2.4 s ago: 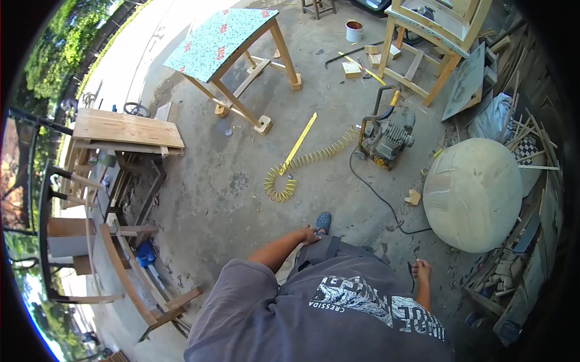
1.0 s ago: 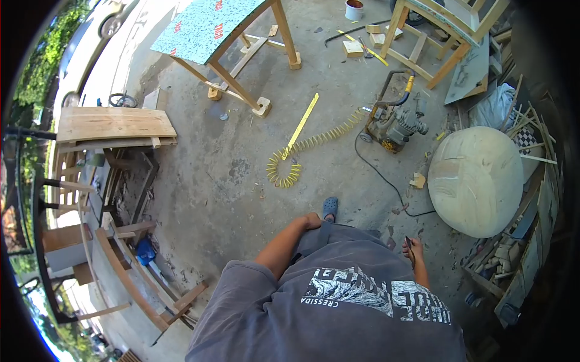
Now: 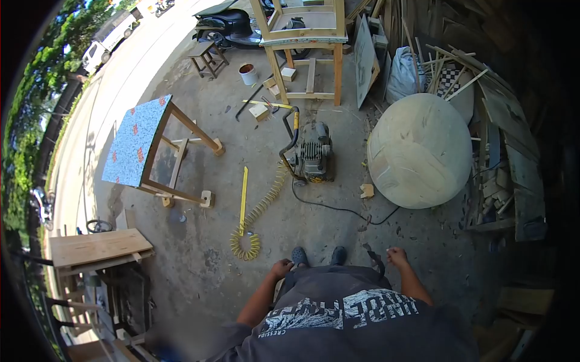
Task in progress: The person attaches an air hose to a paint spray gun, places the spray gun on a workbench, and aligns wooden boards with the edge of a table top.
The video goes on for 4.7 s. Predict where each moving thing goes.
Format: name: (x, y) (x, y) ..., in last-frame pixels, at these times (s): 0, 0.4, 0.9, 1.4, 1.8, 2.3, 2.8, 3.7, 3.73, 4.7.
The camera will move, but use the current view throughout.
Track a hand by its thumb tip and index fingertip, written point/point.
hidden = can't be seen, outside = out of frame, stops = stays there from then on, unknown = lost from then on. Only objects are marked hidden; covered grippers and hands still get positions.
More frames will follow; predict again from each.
metal paint spray gun with cup: hidden (294, 24) (294, 24) (294, 24) (293, 21) (295, 20) (279, 4) (218, 246) (218, 252) (218, 257)
round metal cup lid: hidden hidden hidden hidden hidden (294, 14) outside (217, 244) (219, 252) (227, 254)
left hand: (293, 263)/(290, 263) (278, 266)/(278, 269) (281, 168)/(282, 173) (286, 187)/(288, 191) (323, 171)/(327, 177) (350, 184)/(355, 189) (294, 178)/(292, 182) (214, 262)/(201, 267) (211, 265)/(201, 268) (201, 263)/(198, 271)
right hand: (387, 250)/(387, 253) (369, 197)/(369, 198) (379, 155)/(380, 158) (320, 25)/(321, 26) (290, 19)/(300, 15) (292, 14)/(299, 15) outside (218, 235)/(186, 242) (221, 243)/(186, 247) (195, 264)/(199, 262)

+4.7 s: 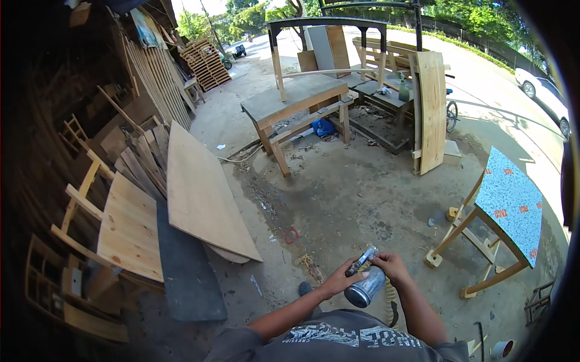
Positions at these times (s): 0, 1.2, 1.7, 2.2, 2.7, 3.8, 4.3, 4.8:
left hand: (365, 273)/(363, 259) (351, 285)/(345, 252) (348, 290)/(349, 255) (353, 284)/(350, 254) (351, 293)/(346, 257) (353, 281)/(349, 258) (355, 287)/(348, 260) (357, 289)/(351, 259)
right hand: (371, 259)/(371, 263) (366, 247)/(357, 254) (370, 253)/(360, 256) (370, 247)/(360, 253) (365, 253)/(358, 258) (367, 251)/(363, 257) (367, 255)/(365, 259) (371, 254)/(366, 260)

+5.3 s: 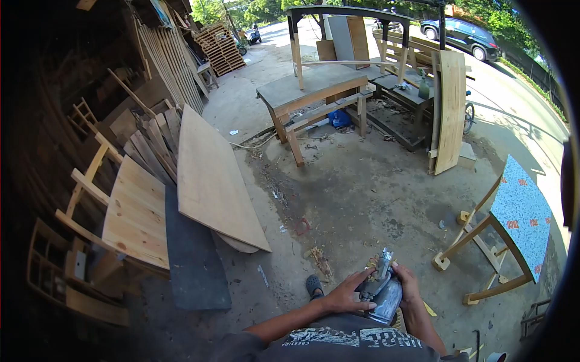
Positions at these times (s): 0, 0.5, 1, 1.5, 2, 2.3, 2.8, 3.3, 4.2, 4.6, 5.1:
round metal cup lid: (380, 319) (378, 319) (378, 321) (382, 316) (381, 320) (377, 321) (380, 322) (381, 321) (382, 321) (383, 323) (392, 302)
left hand: (371, 304)/(372, 268) (357, 301)/(376, 269) (369, 286)/(373, 272) (368, 285)/(372, 267) (366, 288)/(371, 267) (369, 291)/(375, 268) (369, 290)/(376, 270) (370, 291)/(377, 269) (368, 277)/(377, 265) (369, 272)/(377, 265) (365, 272)/(369, 259)
right hand: (397, 263)/(391, 270) (397, 265)/(390, 274) (396, 266)/(389, 276) (401, 273)/(387, 274) (395, 267)/(390, 273) (400, 269)/(393, 272) (401, 265)/(393, 277) (398, 269)/(392, 275) (399, 265)/(389, 272) (397, 266)/(387, 273) (403, 251)/(384, 256)

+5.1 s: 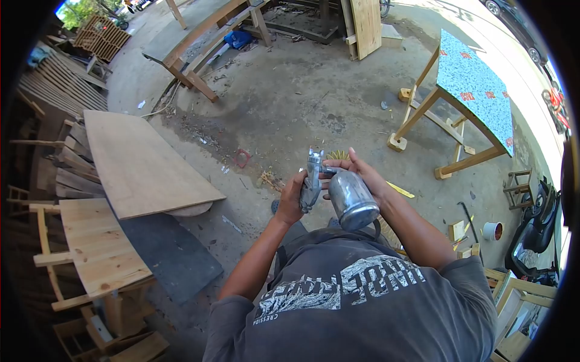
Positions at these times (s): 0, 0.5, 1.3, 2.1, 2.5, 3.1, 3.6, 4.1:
metal paint spray gun with cup: (339, 190) (304, 138) (236, 83) (255, 3) outside (250, 4) (284, 113) (262, 51)
round metal cup lid: (360, 216) (315, 117) (234, 68) outside outside outside outside (268, 27)
left hand: (313, 190)/(310, 175) (309, 175)/(289, 157) (214, 64)/(208, 41) outside outside outside (234, 61)/(232, 65) (268, 28)/(274, 25)
right hand: (348, 153)/(326, 166) (285, 183)/(292, 151) (235, 113)/(239, 102) (255, 22)/(259, 22) (243, 3)/(247, 2) (249, 12)/(252, 10) (268, 120)/(271, 125) (245, 58)/(253, 61)

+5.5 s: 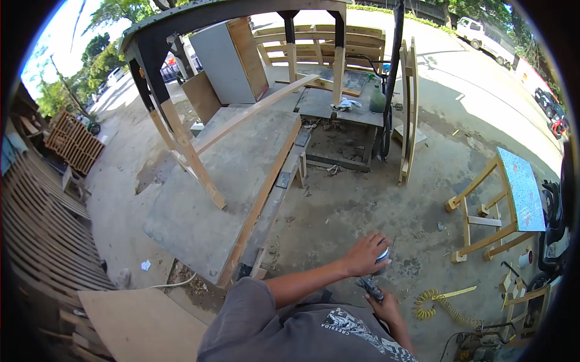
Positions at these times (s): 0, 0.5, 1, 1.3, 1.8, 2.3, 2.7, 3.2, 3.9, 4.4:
metal paint spray gun with cup: (376, 273) (358, 248) (361, 195) (363, 133) (319, 92) (283, 87) (277, 83) (282, 80) (285, 82) (290, 81)
round metal cup lid: (382, 254) (361, 229) (361, 175) (357, 124) (313, 87) (276, 84) (270, 81) (277, 77) (278, 80) (284, 80)
left hand: (387, 261)/(388, 242) (367, 235)/(367, 216) (367, 181)/(364, 164) (367, 125)/(350, 116) (324, 89)/(308, 85) (289, 85)/(277, 84) (281, 82)/(266, 80) (288, 79)/(278, 79) stops
right hand: (367, 297)/(372, 289) (354, 277)/(358, 269) (365, 219)/(366, 213) (373, 157)/(370, 153) (339, 99)/(332, 98) (334, 75)/(335, 74) (331, 70)/(334, 71) (330, 71)/(331, 72) (332, 73)/(329, 74) (333, 77)/(329, 81)

